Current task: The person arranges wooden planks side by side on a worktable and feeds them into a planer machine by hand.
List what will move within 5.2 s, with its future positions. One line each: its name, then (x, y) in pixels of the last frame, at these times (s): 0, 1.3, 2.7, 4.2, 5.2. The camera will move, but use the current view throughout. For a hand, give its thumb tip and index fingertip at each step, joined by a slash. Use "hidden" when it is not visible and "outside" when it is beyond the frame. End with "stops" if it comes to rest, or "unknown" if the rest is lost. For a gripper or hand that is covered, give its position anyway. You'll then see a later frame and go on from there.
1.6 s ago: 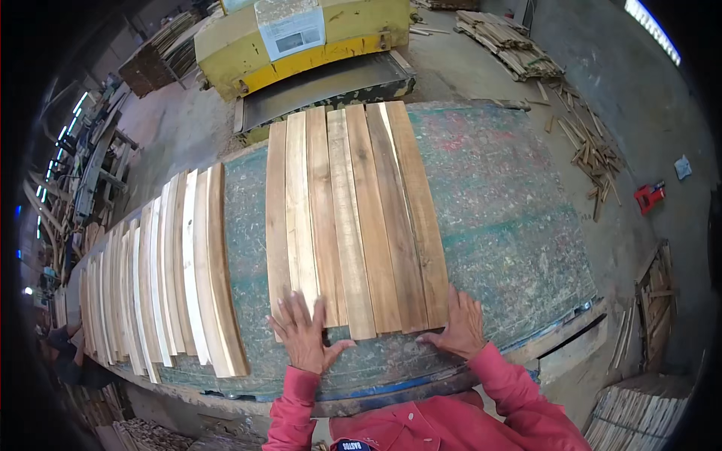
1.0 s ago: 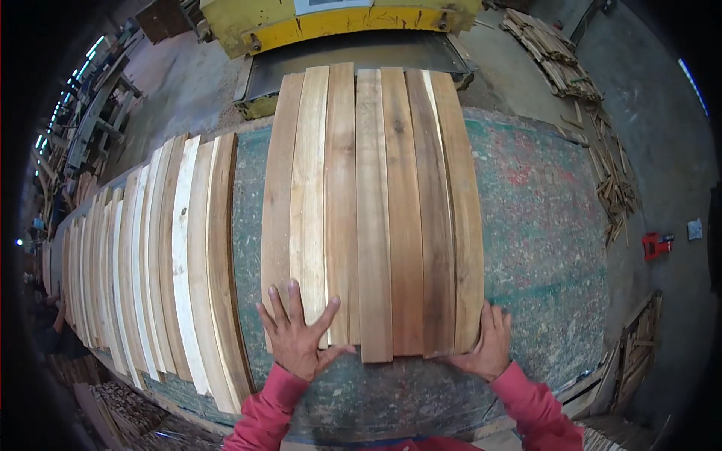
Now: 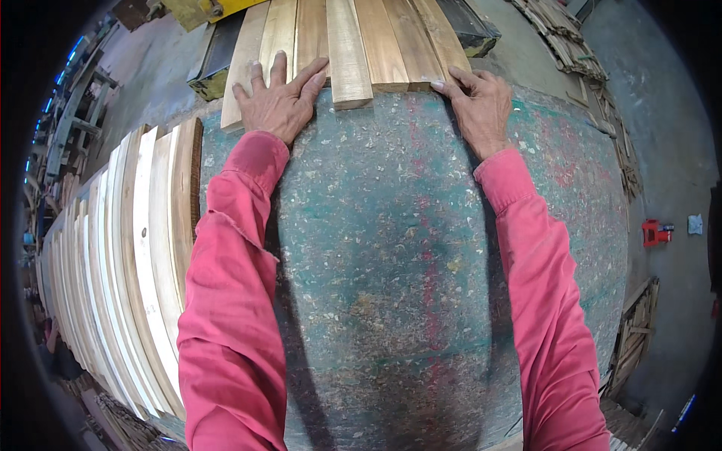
batch of wooden planks: (344, 34) (47, 154) (47, 154) hidden hidden
batch of wooden planks: (147, 259) (190, 271) (270, 303) (263, 204) (261, 48)
left hand: (324, 81)/(318, 58) (158, 352)/(141, 347) (215, 336)/(186, 333) (260, 377)/(213, 331) (209, 116)/(203, 94)
right hand: (438, 84)/(456, 69) (350, 414)/(358, 387) (389, 403)/(439, 369) (403, 398)/(450, 345) (354, 89)/(368, 68)

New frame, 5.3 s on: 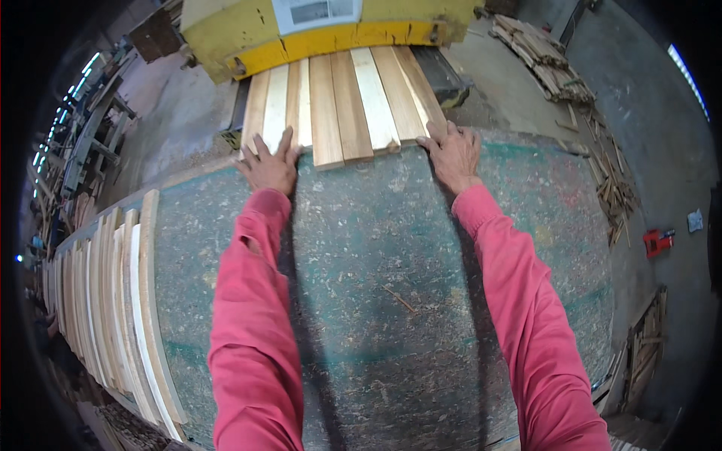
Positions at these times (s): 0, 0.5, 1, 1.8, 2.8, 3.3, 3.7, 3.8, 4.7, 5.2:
batch of wooden planks: (338, 99) (300, 84) (300, 84) (300, 84) (300, 84) (300, 84) (300, 84) (300, 84) hidden hidden
batch of wooden planks: (122, 304) (122, 304) (122, 304) (168, 312) (272, 330) (303, 356) (302, 333) (300, 338) (304, 295) (279, 157)
left hand: (300, 152)/(289, 131) (273, 404)/(250, 386) (150, 391)/(133, 389) (130, 335)/(125, 338) (204, 298)/(180, 311) outside/(356, 445) (365, 444)/(346, 415) (350, 446)/(322, 418) unknown
right hand: (424, 143)/(431, 126) (343, 363)/(350, 325) (372, 346)/(378, 317) (376, 356)/(384, 329) (354, 400)/(380, 359) outside/(408, 439) (406, 436)/(434, 408) (407, 434)/(437, 405) (405, 429)/(452, 382) (349, 254)/(394, 197)

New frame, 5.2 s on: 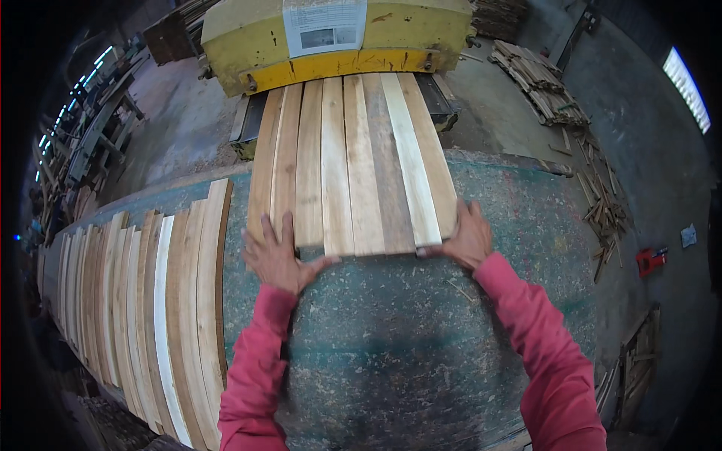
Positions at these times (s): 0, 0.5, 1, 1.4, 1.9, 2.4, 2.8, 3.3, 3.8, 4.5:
batch of wooden planks: (350, 163) (341, 135) (334, 122) (322, 103) (322, 103) (322, 103) (322, 103) (322, 103) (322, 103) hidden
batch of wooden planks: (171, 316) (171, 316) (171, 316) (171, 316) (171, 316) (202, 323) (210, 326) (223, 305) (305, 311) (300, 313)
left hand: (335, 263)/(287, 213) (330, 206)/(302, 164) (317, 184)/(295, 143) (310, 223)/(300, 197) (149, 390)/(128, 383) (154, 389)/(141, 390) (147, 351)/(136, 351) (159, 331)/(140, 331) (226, 330)/(189, 320) (344, 442)/(321, 410)
right hand: (422, 253)/(456, 208) (407, 181)/(426, 154) (395, 151)/(411, 135) (400, 271)/(414, 239) (436, 385)/(455, 362) (448, 352)/(474, 335) (444, 361)/(469, 344) (414, 381)/(447, 361) (407, 386)/(436, 354) (369, 439)/(411, 404)

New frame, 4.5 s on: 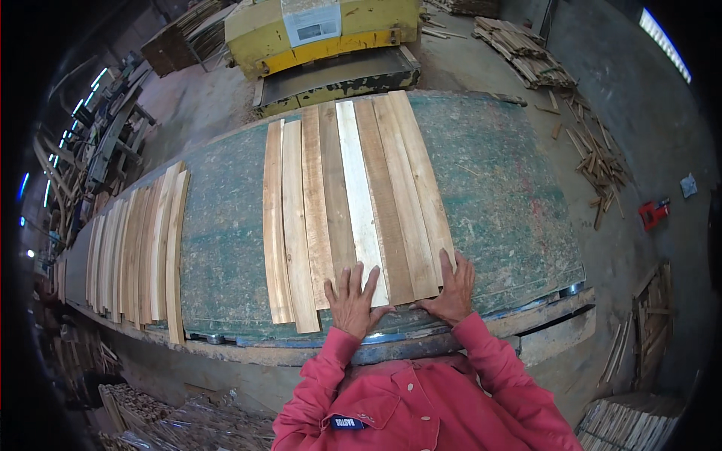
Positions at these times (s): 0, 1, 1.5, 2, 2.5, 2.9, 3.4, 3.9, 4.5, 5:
batch of wooden planks: (352, 203) (345, 168) (328, 97) (313, 83) stops
batch of wooden planks: (150, 250) (150, 250) (150, 250) (150, 250) (150, 250) (150, 250) (172, 260) (194, 261) (235, 216) (293, 221)
left hand: (393, 310)/(374, 270) (322, 268)/(286, 234) (297, 133)/(287, 122) (294, 138)/(284, 124) (282, 312)/(263, 296) (210, 287)/(187, 275) (145, 303)/(138, 316) (155, 274)/(151, 277) (188, 240)/(176, 248) (257, 244)/(231, 228)
right hand: (415, 305)/(446, 250) (423, 258)/(441, 211) (378, 120)/(387, 107) (374, 141)/(386, 119) (370, 271)/(375, 242) (325, 221)/(337, 197) (335, 215)/(348, 196) (318, 230)/(330, 209) (289, 239)/(311, 208) (341, 278)/(361, 243)

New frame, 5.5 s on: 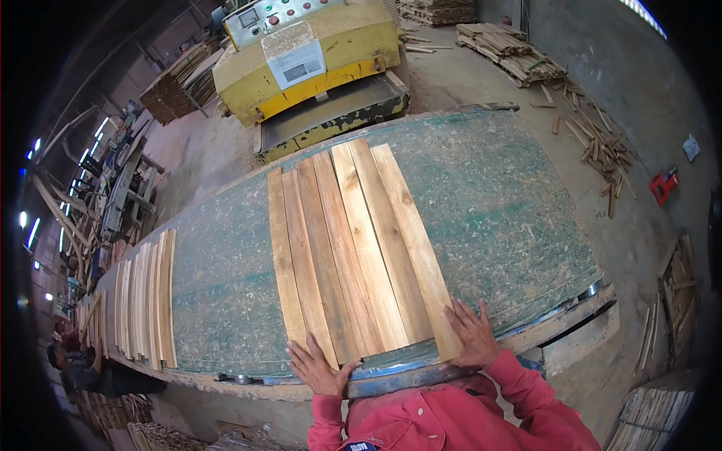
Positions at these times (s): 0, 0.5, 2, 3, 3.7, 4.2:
batch of wooden planks: (355, 250) (349, 245) (301, 120) stops
batch of wooden planks: (144, 302) (144, 302) (144, 302) (144, 302) (182, 307) (204, 292)
single brown wooden plank: hidden hidden hidden (174, 303) (210, 298) (236, 293)
left hand: (360, 361)/(309, 337) (353, 361)/(303, 329) (306, 219)/(292, 201) (163, 351)/(151, 352) (154, 321)/(150, 329) (167, 311)/(157, 319)
right hand: (444, 368)/(446, 309) (430, 347)/(450, 290) (353, 225)/(361, 201) unknown

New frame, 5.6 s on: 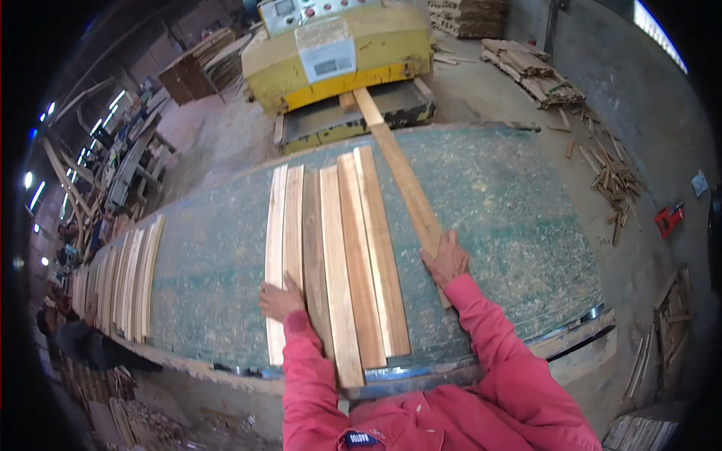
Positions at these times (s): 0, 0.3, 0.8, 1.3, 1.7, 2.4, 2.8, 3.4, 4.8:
batch of wooden planks: (329, 259) (340, 260) (345, 262) (342, 255) (341, 252) (340, 227) (335, 166) (334, 157) (313, 127)
single brown wooden plank: (412, 203) (405, 233) (413, 236) (409, 236) (406, 240) (406, 211) (391, 148) (387, 143) (361, 110)
left hand: (285, 276)/(262, 286) (300, 276)/(269, 282) (373, 387)/(350, 347) (362, 365)/(325, 329) (349, 374)/(300, 336) (347, 338)/(310, 296) (337, 246)/(307, 209) (334, 222)/(310, 194) (308, 156)/(295, 139)
right hand: (422, 254)/(440, 242) (407, 286)/(432, 267) (412, 359)/(433, 307) (412, 357)/(445, 306) (411, 360)/(443, 307) (404, 328)/(433, 278) (384, 232)/(411, 193) (387, 205)/(409, 184) (343, 137)/(356, 120)

